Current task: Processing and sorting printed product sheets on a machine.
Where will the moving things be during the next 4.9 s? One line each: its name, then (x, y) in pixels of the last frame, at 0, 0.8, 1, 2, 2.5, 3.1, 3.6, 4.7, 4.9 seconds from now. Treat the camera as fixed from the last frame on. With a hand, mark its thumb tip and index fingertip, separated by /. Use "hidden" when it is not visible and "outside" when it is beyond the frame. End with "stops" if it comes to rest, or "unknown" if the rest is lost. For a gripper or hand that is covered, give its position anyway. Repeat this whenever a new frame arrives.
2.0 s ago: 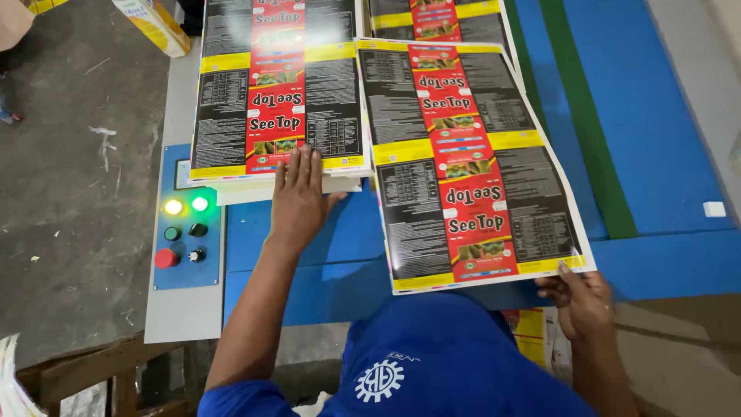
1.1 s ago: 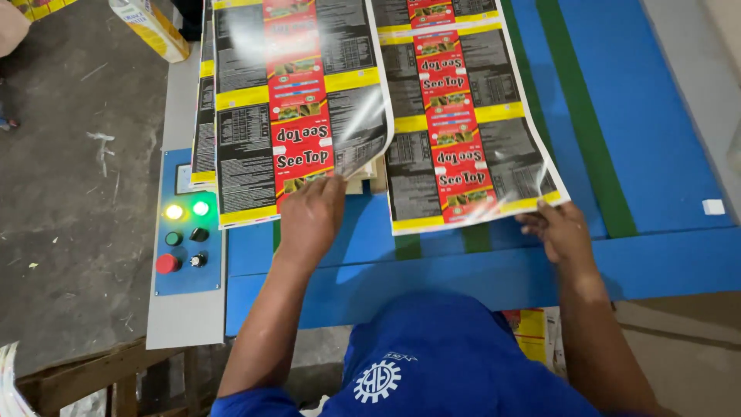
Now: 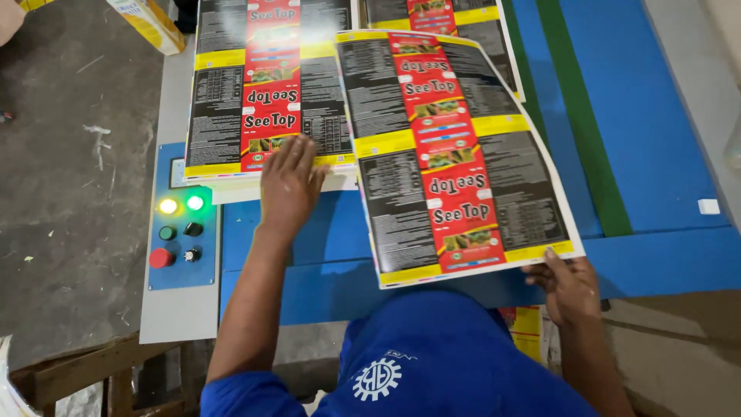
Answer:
printed SeeTop sheet: (447, 134) (455, 139) (450, 114) (437, 12) (437, 12) (437, 12) hidden hidden hidden
printed SeeTop sheet: (273, 54) (277, 59) (288, 73) (430, 135) (470, 162) (452, 110) (442, 22) stops
printed SeeTop sheet: hidden hidden hidden (274, 53) (272, 50) (297, 75) (350, 113) (469, 166) (464, 159)
printed SeeTop sheet: hidden hidden hidden hidden hidden hidden (242, 58) (278, 51) (283, 54)
left hand: (323, 167)/(310, 141) (318, 159)/(314, 157) (331, 168)/(326, 163) (328, 167)/(323, 150) (320, 165)/(311, 146) (343, 175)/(339, 175) (416, 241)/(418, 227) (307, 148)/(305, 144) (317, 152)/(317, 151)
right hand: (548, 252)/(544, 243) (544, 233)/(540, 229) (538, 199)/(531, 197) (537, 246)/(535, 235) (565, 264)/(561, 256) (535, 191)/(531, 187) (464, 244)/(454, 231) (572, 274)/(565, 267) (561, 264)/(556, 256)

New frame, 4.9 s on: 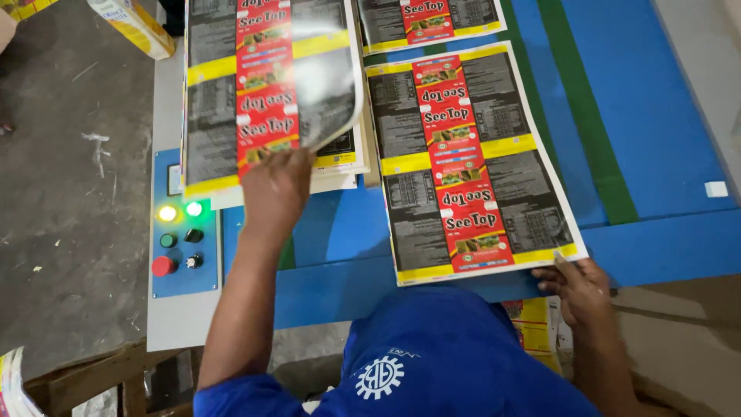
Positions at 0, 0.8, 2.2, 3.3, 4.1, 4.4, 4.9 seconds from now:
printed SeeTop sheet: (456, 156) (438, 66) (438, 66) hidden hidden hidden hidden
printed SeeTop sheet: (265, 59) (327, 119) (447, 145) (416, 24) (416, 24) (416, 24) hidden
printed SeeTop sheet: hidden (217, 61) (261, 66) (362, 133) (455, 158) (441, 127) (415, 15)
printed SeeTop sheet: hidden hidden hidden (232, 59) (258, 54) (260, 61) (288, 102)
left hand: (306, 156)/(305, 156) (412, 237)/(411, 222) (306, 169)/(305, 175) (394, 217)/(390, 197) (302, 159)/(297, 158) (307, 164)/(306, 158) (358, 217)/(357, 204)
right hand: (558, 258)/(553, 250) (458, 235)/(450, 223) (539, 241)/(533, 237) (497, 228)/(494, 222) (563, 260)/(556, 251) (542, 218)/(538, 214) (508, 212)/(508, 197)

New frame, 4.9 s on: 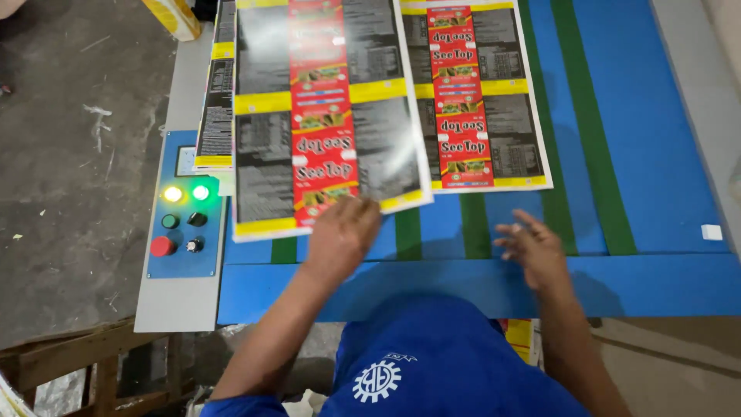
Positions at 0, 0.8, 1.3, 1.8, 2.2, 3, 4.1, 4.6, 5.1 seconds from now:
printed SeeTop sheet: (321, 97) (454, 145) (473, 168) (464, 114) (458, 80) (458, 80) hidden hidden hidden
printed SeeTop sheet: (223, 51) (223, 51) (291, 45) (301, 58) (337, 107) (482, 143) (474, 32) stops
printed SeeTop sheet: hidden hidden hidden hidden (227, 49) (227, 49) (317, 84) (389, 130) (480, 149)
left hand: (372, 218)/(372, 205) (338, 166)/(325, 136) (328, 159)/(322, 152) (332, 163)/(331, 157) (398, 232)/(401, 215) (347, 189)/(318, 142) (363, 203)/(366, 187) (424, 238)/(420, 209) (340, 171)/(320, 138)
right hand: (515, 227)/(516, 213) (560, 261)/(558, 249) (562, 275)/(557, 265) (543, 202)/(536, 196) (486, 241)/(480, 222) (573, 271)/(568, 261) (528, 218)/(530, 205) (503, 236)/(494, 230) (569, 272)/(566, 260)

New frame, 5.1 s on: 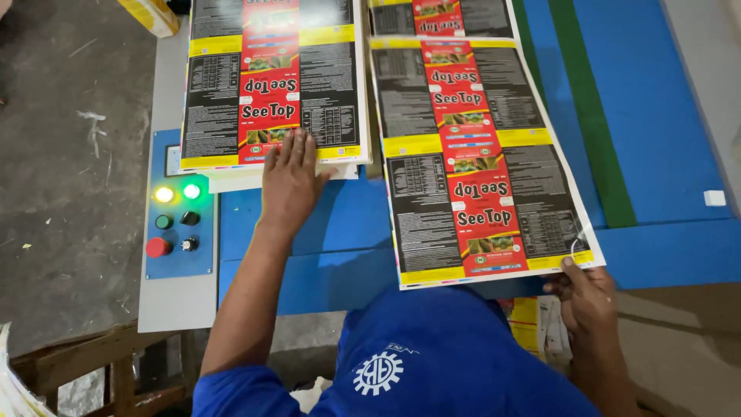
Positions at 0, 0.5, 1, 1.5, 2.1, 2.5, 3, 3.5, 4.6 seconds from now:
printed SeeTop sheet: (469, 141) (458, 149) (448, 96) (438, 29) (438, 29) (438, 29) (438, 29) hidden hidden
printed SeeTop sheet: (271, 41) (280, 56) (297, 90) (357, 122) (460, 143) (461, 158) (451, 99) (440, 33) (440, 33)
printed SeeTop sheet: hidden hidden (210, 52) (210, 52) (210, 52) (277, 54) (278, 69) (342, 110) (468, 152)
printed SeeTop sheet: hidden hidden hidden hidden hidden hidden hidden (235, 40) (273, 38)
left hand: (332, 169)/(310, 137) (317, 156)/(317, 157) (352, 198)/(353, 181) (440, 259)/(438, 227) (333, 177)/(311, 144) (311, 155)/(309, 153) (327, 171)/(329, 161) (430, 236)/(435, 213) (311, 139)/(308, 130)
right hand: (567, 259)/(563, 248) (551, 250)/(546, 245) (532, 195)/(528, 185) (481, 231)/(473, 223) (556, 262)/(555, 249) (557, 264)/(554, 253) (543, 184)/(539, 175) (466, 233)/(454, 220) (558, 262)/(553, 255)

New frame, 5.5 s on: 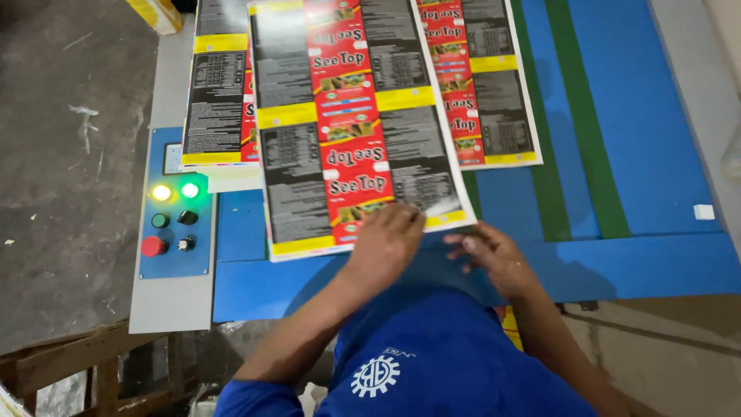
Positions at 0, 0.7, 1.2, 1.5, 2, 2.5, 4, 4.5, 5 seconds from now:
printed SeeTop sheet: (346, 107) (466, 149) (468, 162) (460, 134) outside outside outside outside hidden
printed SeeTop sheet: (237, 43) (237, 43) (281, 50) (302, 81) (309, 84) (401, 110) (446, 74) outside outside
printed SeeTop sheet: hidden hidden hidden hidden (201, 2) (201, 2) (274, 62) (352, 95) (454, 122)
left hand: (416, 237)/(421, 215) (347, 184)/(322, 147) (318, 159)/(317, 157) (335, 186)/(332, 185) (390, 217)/(392, 199) (363, 168)/(362, 154) (328, 167)/(325, 164) (433, 227)/(434, 203) (346, 167)/(319, 125)
right hand: (468, 240)/(457, 227) (559, 270)/(557, 262) (555, 269)/(550, 261) (537, 228)/(532, 225) (496, 228)/(491, 214) (515, 224)/(508, 217) (530, 161)/(521, 160) (461, 213)/(451, 205) (546, 240)/(541, 233)

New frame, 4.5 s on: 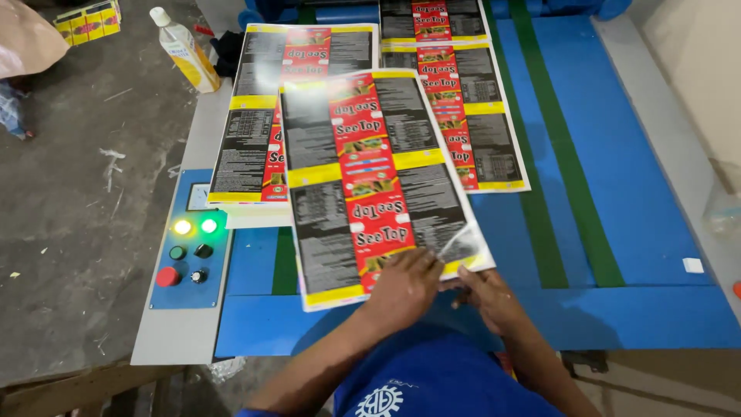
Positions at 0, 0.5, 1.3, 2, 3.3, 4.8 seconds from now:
printed SeeTop sheet: (368, 166) (454, 188) (453, 182) (451, 128) (451, 128) hidden
printed SeeTop sheet: (269, 102) (269, 102) (333, 144) (372, 182) (458, 192) (441, 98)
printed SeeTop sheet: hidden hidden hidden (274, 113) (317, 137) (472, 212)
left hand: (436, 283)/(436, 260) (355, 225)/(333, 187) (346, 227)/(342, 226) (437, 300)/(438, 277) (353, 230)/(350, 222) (338, 222)/(330, 202)
right hand: (462, 272)/(452, 263) (545, 301)/(540, 294) (530, 268)/(523, 265) (459, 292)/(449, 281) (537, 293)/(533, 286) (572, 331)/(568, 322)

